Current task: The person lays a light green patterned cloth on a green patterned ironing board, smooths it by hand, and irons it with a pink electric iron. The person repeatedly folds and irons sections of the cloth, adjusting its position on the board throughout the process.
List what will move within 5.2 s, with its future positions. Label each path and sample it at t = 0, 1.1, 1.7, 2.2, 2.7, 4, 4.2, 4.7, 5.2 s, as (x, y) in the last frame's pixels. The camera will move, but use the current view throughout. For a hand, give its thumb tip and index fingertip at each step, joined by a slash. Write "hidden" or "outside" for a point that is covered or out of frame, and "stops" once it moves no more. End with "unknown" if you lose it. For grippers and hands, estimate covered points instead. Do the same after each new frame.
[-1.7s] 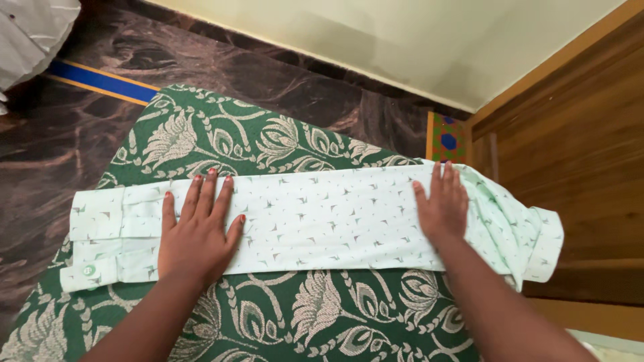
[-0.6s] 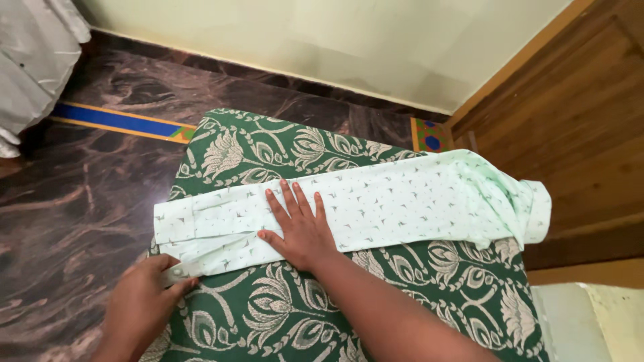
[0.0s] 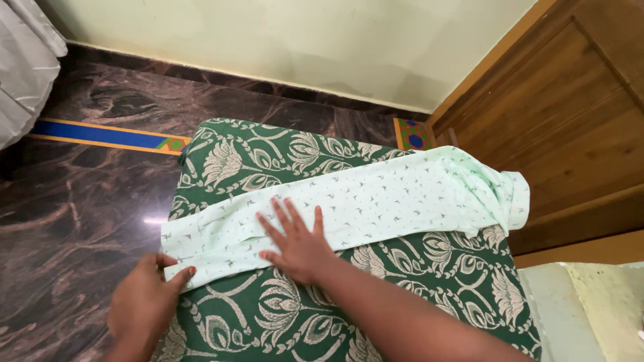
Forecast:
left hand: (191, 272)/(163, 267) (161, 246)/(158, 255) (230, 243)/(227, 212) (221, 244)/(209, 208) (222, 245)/(209, 209) (228, 249)/(219, 207) (229, 251)/(219, 208) (221, 249)/(208, 210) (276, 179)/(261, 143)
right hand: (261, 254)/(260, 216) (208, 337)/(186, 291) (220, 330)/(212, 294) (220, 258)/(227, 214) (384, 191)/(402, 170) (418, 163)/(431, 143) (423, 183)/(430, 156) (451, 245)/(454, 217) (625, 305)/outside

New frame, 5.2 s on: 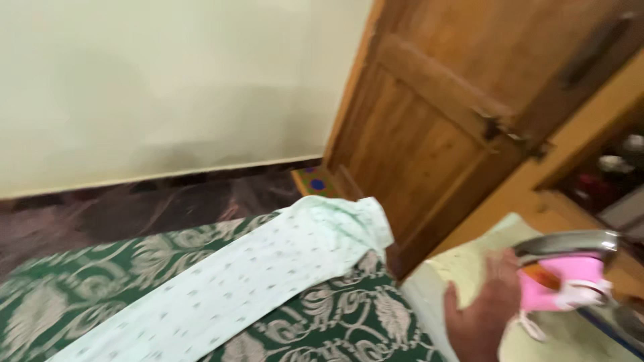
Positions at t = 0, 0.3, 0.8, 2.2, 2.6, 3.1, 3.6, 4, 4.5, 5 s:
pink electric iron: (558, 274) (558, 274) (557, 271) (317, 236) (339, 247) (373, 273) (338, 243) (324, 235) (338, 268) (362, 260)
left hand: (126, 302)/(97, 271) (226, 283)/(211, 244) (245, 297)/(232, 259) (203, 308)/(183, 283) (202, 310)/(180, 284) (200, 311)/(178, 286) stops
right hand: (448, 286)/(492, 258) (559, 299)/outside (549, 284)/(569, 273) (299, 210)/(315, 203) (321, 225)/(338, 217) (356, 249)/(373, 240) (320, 221)/(336, 213) (304, 213)/(319, 204) (319, 264)/(320, 245) (348, 233)/(366, 224)

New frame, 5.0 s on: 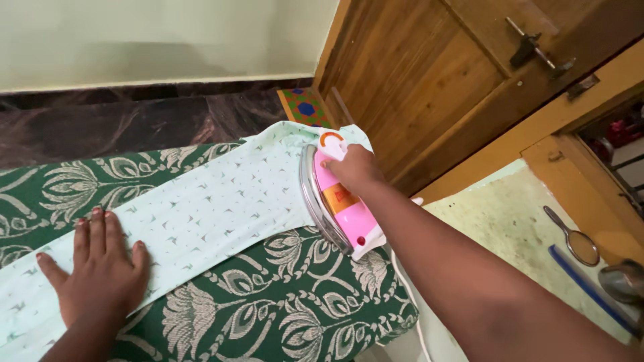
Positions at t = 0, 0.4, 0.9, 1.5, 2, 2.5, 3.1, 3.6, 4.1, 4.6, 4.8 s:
light green patterned shirt: (196, 221) (196, 221) (196, 221) (196, 221) (196, 221) (196, 221) (196, 221) (196, 221) (196, 221) (197, 200) (195, 197)
pink electric iron: (337, 197) (304, 204) (273, 187) (174, 247) (57, 312) (105, 290) (284, 185) (262, 216) (106, 311) outside outside
left hand: (136, 248)/(107, 215) (105, 275)/(74, 242) (37, 309)/outside (0, 325)/outside outside (5, 328)/outside (10, 321)/outside (0, 324)/outside outside outside outside
right hand: (323, 166)/(346, 156) (281, 181)/(302, 163) (248, 157)/(271, 151) (130, 220)/(165, 201) outside/(36, 265) (51, 273)/(94, 243) (264, 153)/(286, 147) (234, 183)/(259, 173) (48, 306)/(90, 267) outside outside

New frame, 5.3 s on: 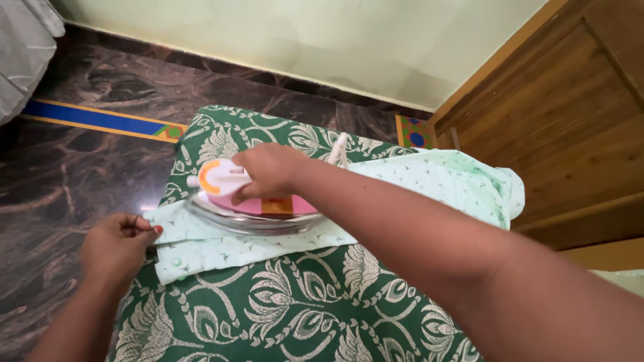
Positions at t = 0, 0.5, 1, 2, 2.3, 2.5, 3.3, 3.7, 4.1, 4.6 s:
light green patterned shirt: (387, 179) (403, 187) (353, 192) (364, 209) (362, 206) (360, 202) (343, 200) (348, 207) (364, 200) (364, 200)
pink electric iron: (260, 201) (310, 225) (359, 243) (262, 260) (248, 254) (236, 251) (291, 270) (227, 256) (199, 237) (199, 229)
left hand: (158, 233)/(148, 235) (157, 227)/(141, 224) (164, 265)/(145, 251) (157, 261)/(146, 260) (138, 255)/(135, 249) (110, 235)/(114, 226) (158, 213)/(156, 208) (153, 225)/(147, 213) (75, 241)/(63, 211) (56, 218)/(56, 189)
right hand: (236, 208)/(245, 179) (285, 227)/(298, 201) (344, 252)/(349, 227) (239, 264)/(253, 233) (222, 266)/(240, 230) (211, 262)/(225, 225) (275, 284)/(285, 251) (194, 226)/(214, 221) (167, 234)/(188, 207) (166, 220)/(189, 192)

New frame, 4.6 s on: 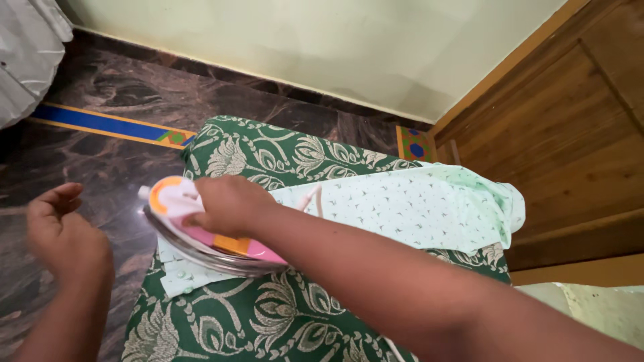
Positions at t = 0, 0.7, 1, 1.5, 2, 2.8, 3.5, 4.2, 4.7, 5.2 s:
pink electric iron: (213, 235) (267, 246) (300, 243) (357, 243) (434, 235) (456, 244) (634, 322) outside outside outside
left hand: (75, 224)/(76, 195) (185, 226)/(164, 193) (242, 236)/(227, 203) (288, 230)/(274, 197) (296, 231)/(279, 198) (297, 223)/(283, 185) (297, 195)/(289, 172) (446, 245)/(442, 216) (439, 245)/(443, 216) (437, 245)/(438, 212)
right hand: (183, 226)/(204, 200) (233, 218)/(261, 202) (270, 212)/(294, 202) (331, 205)/(351, 200) (420, 197)/(436, 196) (446, 207)/(461, 209) (642, 312)/(641, 329) outside outside outside

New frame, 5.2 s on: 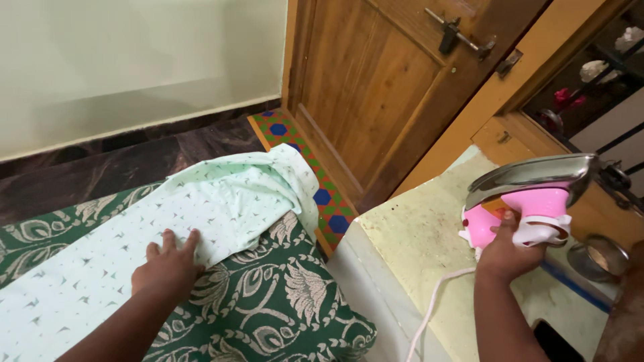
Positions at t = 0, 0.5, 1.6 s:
light green patterned shirt: (136, 236) (136, 236) (203, 218)
left hand: (204, 267)/(196, 230) (134, 246)/(104, 231) (200, 319)/(217, 304)
right hand: (506, 215)/(527, 214) (474, 256)/(509, 256) (240, 196)/(244, 203)

